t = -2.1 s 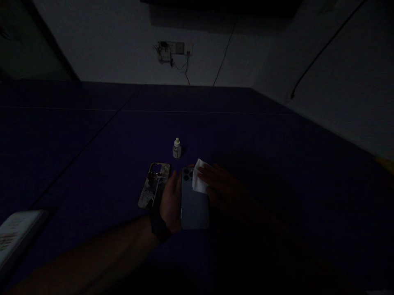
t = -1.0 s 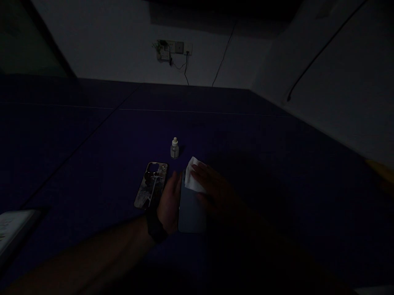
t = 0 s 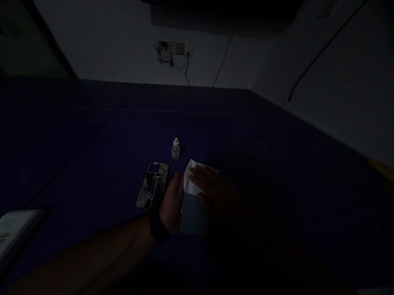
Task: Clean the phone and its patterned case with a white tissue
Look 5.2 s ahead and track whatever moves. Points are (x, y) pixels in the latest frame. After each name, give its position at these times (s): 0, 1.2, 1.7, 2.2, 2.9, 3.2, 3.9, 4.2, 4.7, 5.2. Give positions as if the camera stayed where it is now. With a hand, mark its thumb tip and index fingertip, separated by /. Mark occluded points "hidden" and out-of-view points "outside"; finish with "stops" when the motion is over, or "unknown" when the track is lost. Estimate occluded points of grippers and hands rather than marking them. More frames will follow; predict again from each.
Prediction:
white tissue: (196, 177) (192, 182) (192, 182) (199, 179) (198, 175) (194, 179) (194, 186) (190, 195) (199, 187) (199, 187)
left hand: (180, 173)/(198, 168) (180, 174)/(201, 172) (180, 173)/(200, 171) (179, 171)/(196, 166) (180, 171)/(197, 167) (179, 172)/(198, 171) (177, 172)/(196, 168) (176, 170)/(193, 169) stops
right hand: (200, 196)/(188, 178) (196, 204)/(184, 185) (196, 203)/(184, 184) (206, 194)/(192, 182) (203, 192)/(193, 174) (199, 201)/(187, 184) (198, 205)/(186, 191) (196, 211)/(183, 201) (206, 197)/(194, 191) (205, 197)/(193, 190)

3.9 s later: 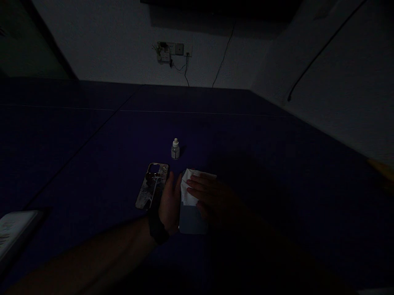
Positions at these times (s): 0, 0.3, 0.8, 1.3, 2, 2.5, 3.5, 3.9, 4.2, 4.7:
white tissue: (193, 187) (189, 195) (199, 188) (199, 188) (198, 193) (188, 199) (199, 188) (188, 193) (193, 195) (189, 201)
right hand: (197, 206)/(185, 191) (196, 211)/(182, 202) (205, 198)/(193, 192) (205, 198)/(192, 191) (204, 202)/(193, 200) (194, 220)/(181, 206) (205, 198)/(192, 192) (193, 219)/(182, 197) (198, 212)/(186, 200) (194, 226)/(182, 210)

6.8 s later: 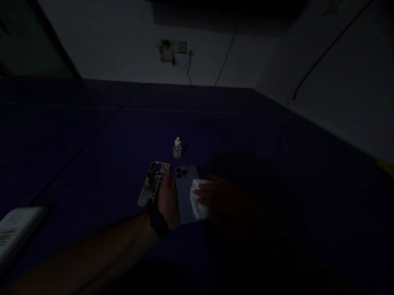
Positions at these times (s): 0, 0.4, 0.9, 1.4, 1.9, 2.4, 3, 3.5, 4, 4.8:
blue smartphone: (190, 194) (190, 192) (190, 193) (190, 194) (191, 195) (192, 196) (193, 196) (203, 193) (199, 190) (199, 189)
white tissue: (199, 198) (192, 216) (193, 220) (200, 210) (227, 180) (224, 162) (215, 158) stops
left hand: (175, 170)/(198, 168) (176, 168)/(201, 169) (175, 168)/(199, 170) (175, 169)/(201, 169) (174, 168)/(193, 167) (175, 168)/(193, 167) (177, 169)/(193, 168) (180, 168)/(186, 163) (184, 166)/(184, 162) (160, 200)/(147, 184)
right hand: (211, 217)/(198, 206) (201, 244)/(184, 222) (206, 241)/(194, 228) (209, 231)/(201, 218) (227, 172)/(227, 169) (228, 162)/(232, 154) (214, 173)/(213, 165) (200, 193)/(198, 176) (201, 180)/(202, 183) (200, 181)/(207, 178)

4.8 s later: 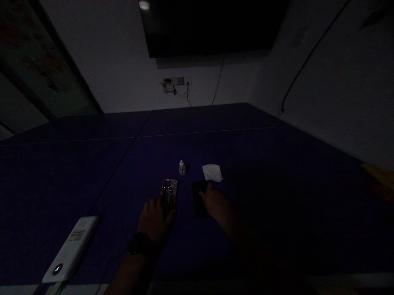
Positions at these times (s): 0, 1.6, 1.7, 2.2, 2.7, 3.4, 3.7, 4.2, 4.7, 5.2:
blue smartphone: (201, 199) (203, 202) (202, 206) (196, 205) (197, 218) (197, 239) (200, 232) (196, 218) (195, 221) (197, 222)
patterned phone case: (168, 197) hidden (181, 201) (188, 207) (190, 206) (188, 220) (190, 212) (195, 218) (195, 221) (197, 221)
right hand: (201, 192)/(208, 190) (199, 198)/(200, 185) (198, 204)/(197, 187) (189, 215)/(193, 188) (187, 215)/(194, 199) (203, 232)/(204, 232) (208, 221)/(206, 224) (203, 200)/(202, 203) (200, 201)/(196, 200) (203, 198)/(197, 207)

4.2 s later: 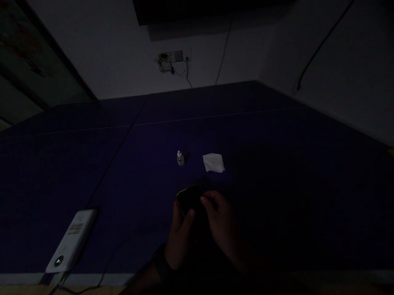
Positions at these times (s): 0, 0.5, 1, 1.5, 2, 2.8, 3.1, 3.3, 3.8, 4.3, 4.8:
blue smartphone: (195, 213) (194, 217) (195, 218) (194, 202) (187, 209) (180, 205) (181, 203) (178, 202) (178, 198) (186, 202) (186, 193)
patterned phone case: (193, 213) (193, 217) (195, 217) (194, 204) (187, 210) (180, 205) (181, 201) (178, 199) (178, 199) (186, 204) (186, 194)
left hand: (191, 210)/(186, 195) (186, 213)/(184, 198) (190, 218)/(183, 200) (175, 204)/(185, 201) (166, 200)/(171, 200) (167, 216)/(175, 202) (171, 214)/(177, 199) (164, 205)/(168, 195) (156, 200)/(157, 193) (157, 202)/(169, 199) (176, 203)/(184, 201)
right hand: (203, 195)/(201, 197) (198, 196)/(195, 193) (202, 193)/(195, 202) (217, 194)/(214, 193) (210, 195)/(203, 202) (189, 207)/(185, 194) (182, 201)/(177, 203) (183, 199)/(179, 192) (186, 212)/(182, 180) (196, 218)/(185, 181) (196, 188)/(194, 178)

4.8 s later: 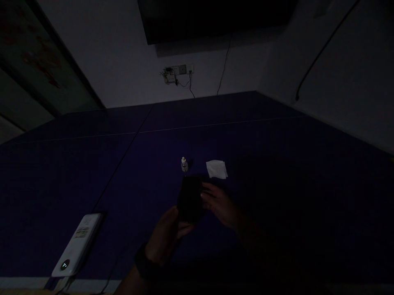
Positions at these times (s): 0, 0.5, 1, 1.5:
blue smartphone: (190, 199) (195, 211) stops
patterned phone case: (190, 200) (195, 212) stops
left hand: (181, 208)/(188, 207) (185, 221)/(187, 226) (181, 226)/(184, 223) (158, 194)/(158, 187)
right hand: (200, 194)/(198, 184) (200, 204)/(198, 196) (200, 207)/(198, 196) (237, 184)/(238, 174)

